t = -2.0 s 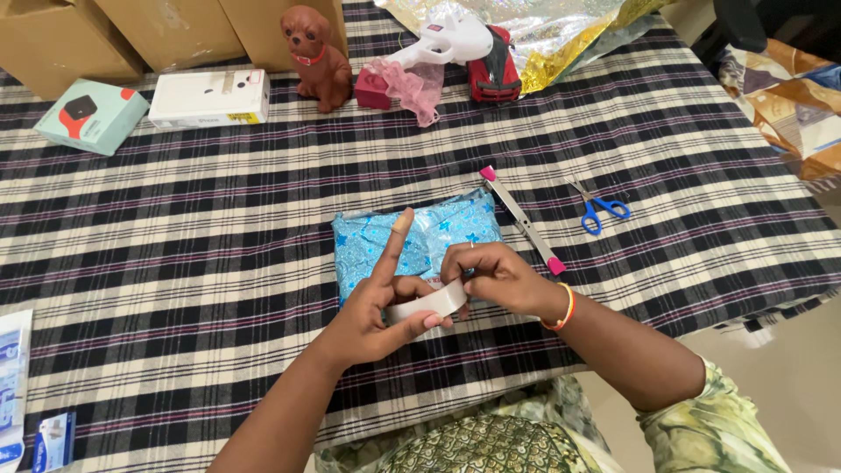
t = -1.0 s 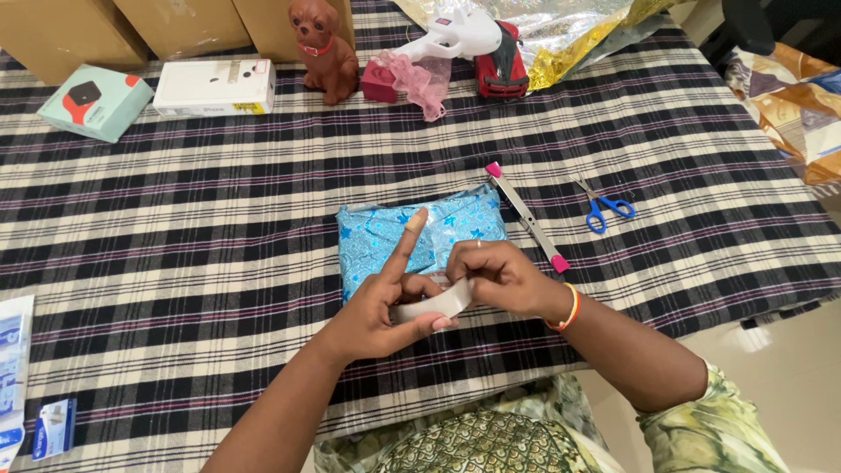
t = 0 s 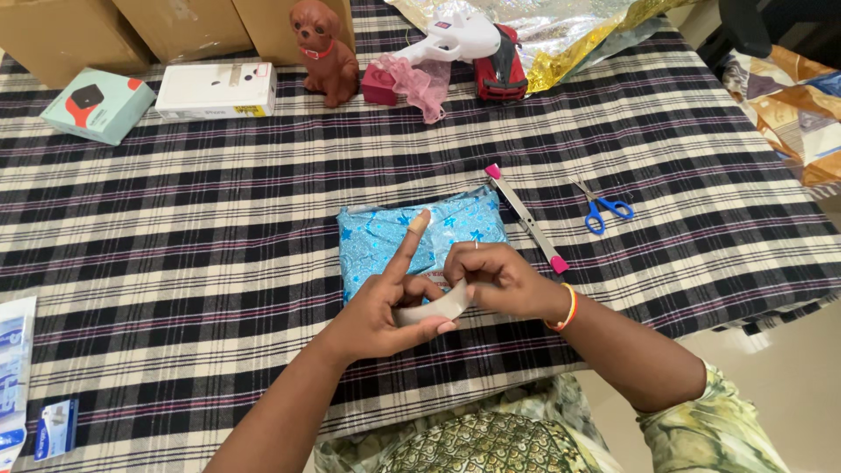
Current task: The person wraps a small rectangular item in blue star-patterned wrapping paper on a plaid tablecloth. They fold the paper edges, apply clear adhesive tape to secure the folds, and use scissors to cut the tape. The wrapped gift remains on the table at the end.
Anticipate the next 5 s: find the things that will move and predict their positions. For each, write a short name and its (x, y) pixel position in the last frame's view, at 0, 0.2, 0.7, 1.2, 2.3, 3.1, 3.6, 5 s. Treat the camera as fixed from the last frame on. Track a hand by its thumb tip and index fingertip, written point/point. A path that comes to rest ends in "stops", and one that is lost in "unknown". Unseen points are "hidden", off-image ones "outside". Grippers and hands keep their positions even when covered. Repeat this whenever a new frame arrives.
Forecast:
left hand: (445, 326)/(418, 216) (444, 325)/(417, 214) (443, 324)/(419, 215) (442, 323)/(416, 215) (445, 327)/(419, 215) (448, 332)/(422, 217) (450, 339)/(398, 199) (447, 335)/(399, 197)
right hand: (463, 296)/(461, 291) (468, 301)/(460, 292) (470, 305)/(459, 291) (474, 305)/(460, 292) (467, 304)/(460, 292) (461, 286)/(463, 291) (465, 301)/(465, 297) (473, 312)/(462, 296)

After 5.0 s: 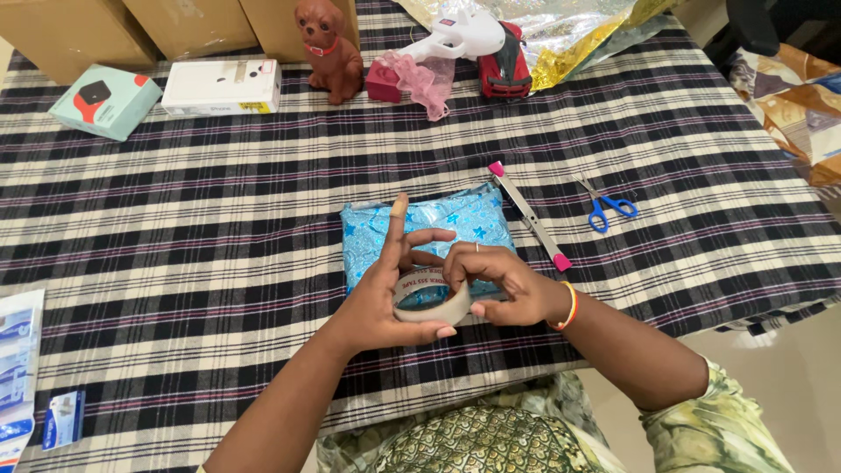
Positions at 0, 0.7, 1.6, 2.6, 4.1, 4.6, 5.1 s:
roll of clear adhesive tape: (430, 297) (412, 266) (413, 268) (416, 272) (421, 282) (418, 279) (419, 288)
left hand: (449, 334)/(401, 195) (451, 295)/(334, 212) (458, 304)/(384, 200) (459, 301)/(379, 197) (447, 308)/(389, 191) (447, 307)/(391, 191) (441, 313)/(391, 192)
right hand: (475, 311)/(464, 295) (461, 265)/(450, 246) (454, 268)/(456, 257) (453, 265)/(458, 255) (466, 259)/(464, 255) (464, 262)/(449, 255) (467, 264)/(462, 270)

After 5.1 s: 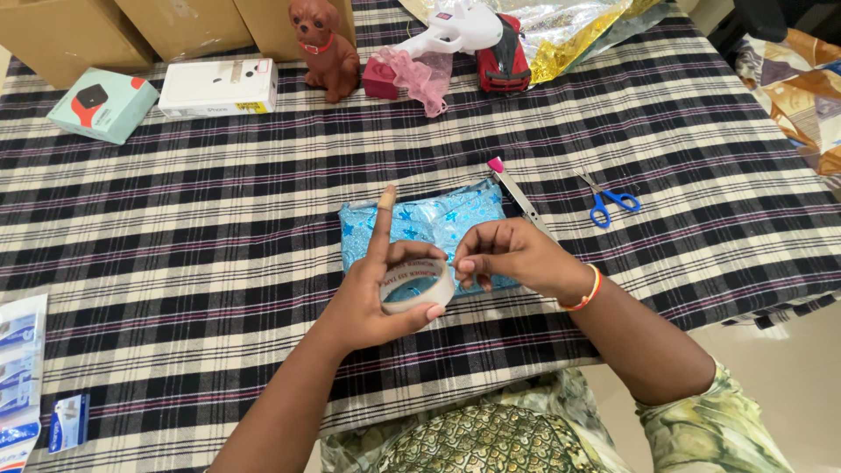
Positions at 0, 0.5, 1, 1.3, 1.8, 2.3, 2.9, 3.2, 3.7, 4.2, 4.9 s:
roll of clear adhesive tape: (417, 285) (417, 309) (414, 326) (415, 324) (409, 306) (414, 296) (416, 305) (412, 306) (401, 307) (396, 306) (414, 310)
small blue-handled scissors: (606, 198) (606, 198) (606, 198) (606, 198) (606, 198) (604, 196) (603, 195) (589, 193) (587, 188) (501, 298) (491, 305)
left hand: (438, 310)/(387, 188) (423, 335)/(379, 194) (418, 360)/(388, 205) (417, 357)/(403, 205) (426, 346)/(357, 203) (435, 340)/(362, 212) (434, 347)/(366, 212) (432, 349)/(358, 211) (407, 348)/(353, 198) (402, 349)/(333, 201) (420, 351)/(363, 203)
right hand: (466, 260)/(460, 267) (477, 269)/(471, 272) (483, 275)/(478, 277) (485, 272)/(480, 274) (528, 229)/(529, 221) (613, 210)/(618, 195) (596, 212)/(628, 205) (596, 212)/(619, 200) (590, 207)/(582, 188) (528, 326)/(530, 318) (508, 333)/(521, 327)

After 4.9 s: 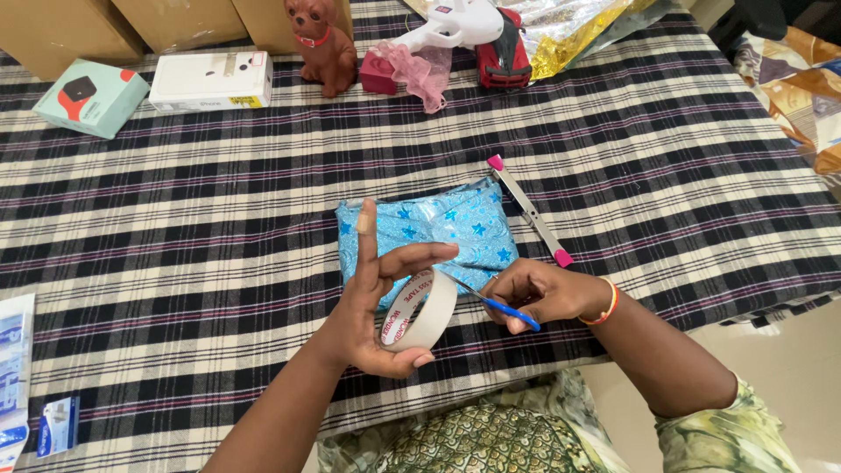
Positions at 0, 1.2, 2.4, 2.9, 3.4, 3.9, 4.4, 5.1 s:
roll of clear adhesive tape: (419, 310) (431, 318) (413, 307) (398, 296) (315, 266) (360, 271) (389, 290) (265, 237)
small blue-handled scissors: (497, 305) (502, 306) (531, 275) (580, 180) (558, 201) (570, 198) (575, 203) (575, 203)
cut piece of clear tape: hidden hidden (438, 246) (432, 233) (352, 178) (401, 205) (431, 243) (451, 230)
left hand: (425, 352)/(367, 202) (444, 365)/(389, 219) (427, 351)/(354, 205) (400, 336)/(325, 187) (287, 285)/(241, 165) (344, 281)/(313, 165) (374, 289)/(366, 179) (307, 233)/(168, 181)
right hand: (512, 333)/(525, 327) (517, 334)/(532, 323) (536, 301)/(523, 284) (576, 205)/(602, 171) (570, 226)/(588, 182) (565, 208)/(565, 190) (449, 267)/(437, 253) (467, 249)/(465, 243)

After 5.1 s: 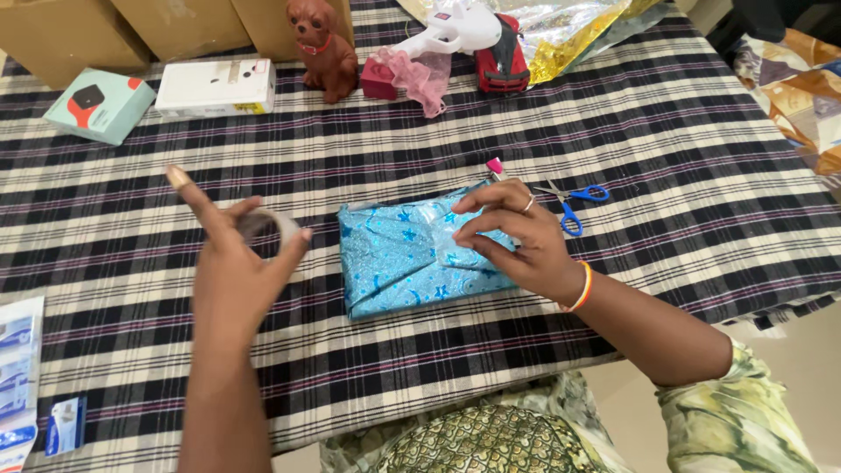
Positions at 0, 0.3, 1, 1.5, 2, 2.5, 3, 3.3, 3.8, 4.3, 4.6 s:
roll of clear adhesive tape: (267, 236) (259, 227) (247, 237) stops
cut piece of clear tape: (448, 229) (445, 218) (396, 200) (370, 207) (369, 210) (372, 207) (364, 200) (366, 206) (370, 209) (369, 213) hidden
left hand: (307, 233)/(173, 182) (300, 231)/(224, 159) (375, 231)/(319, 153) (374, 238)/(321, 161) (369, 235)/(328, 161) (367, 235)/(323, 160) (366, 237)/(319, 160) stops
right hand: (463, 248)/(462, 241) (466, 231)/(460, 220) (412, 200)/(409, 194) (380, 209)/(378, 200) (377, 213)/(379, 202) (381, 207)/(381, 195) (376, 203)/(377, 193) (374, 208)/(378, 198) (379, 216)/(383, 181) (378, 226)/(373, 216) (375, 232)/(372, 209)

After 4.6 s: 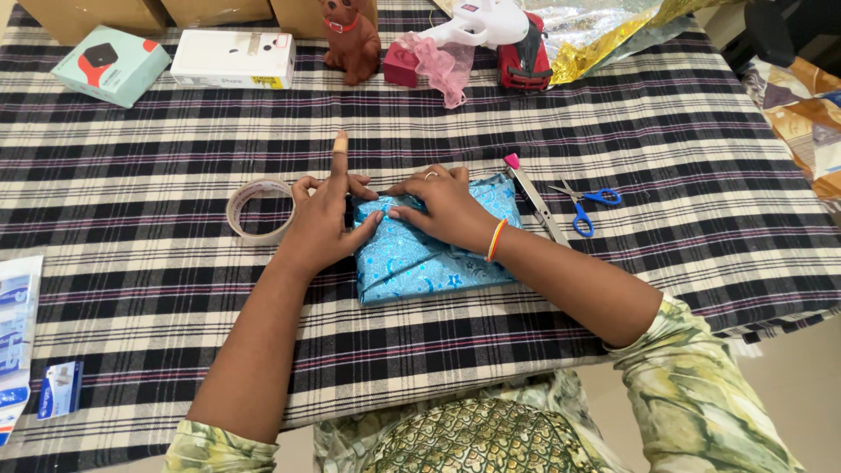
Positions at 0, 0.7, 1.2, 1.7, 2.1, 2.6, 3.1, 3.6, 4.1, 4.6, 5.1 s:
left hand: (381, 221)/(340, 138) (381, 222)/(336, 140) (381, 222)/(326, 139) (394, 229)/(349, 145) (393, 236)/(358, 148) (395, 239)/(356, 150) (394, 241)/(356, 151) (393, 240)/(355, 152) (478, 250)/(461, 149) (502, 248)/(479, 153) (487, 239)/(469, 144)
right hand: (391, 220)/(389, 197) (391, 230)/(387, 203) (395, 269)/(391, 216) (436, 239)/(431, 195) (435, 278)/(426, 221) (507, 205)/(484, 176) (491, 218)/(492, 172) (484, 228)/(486, 179) (487, 231)/(490, 193) (487, 231)/(490, 176) (499, 213)/(507, 163)

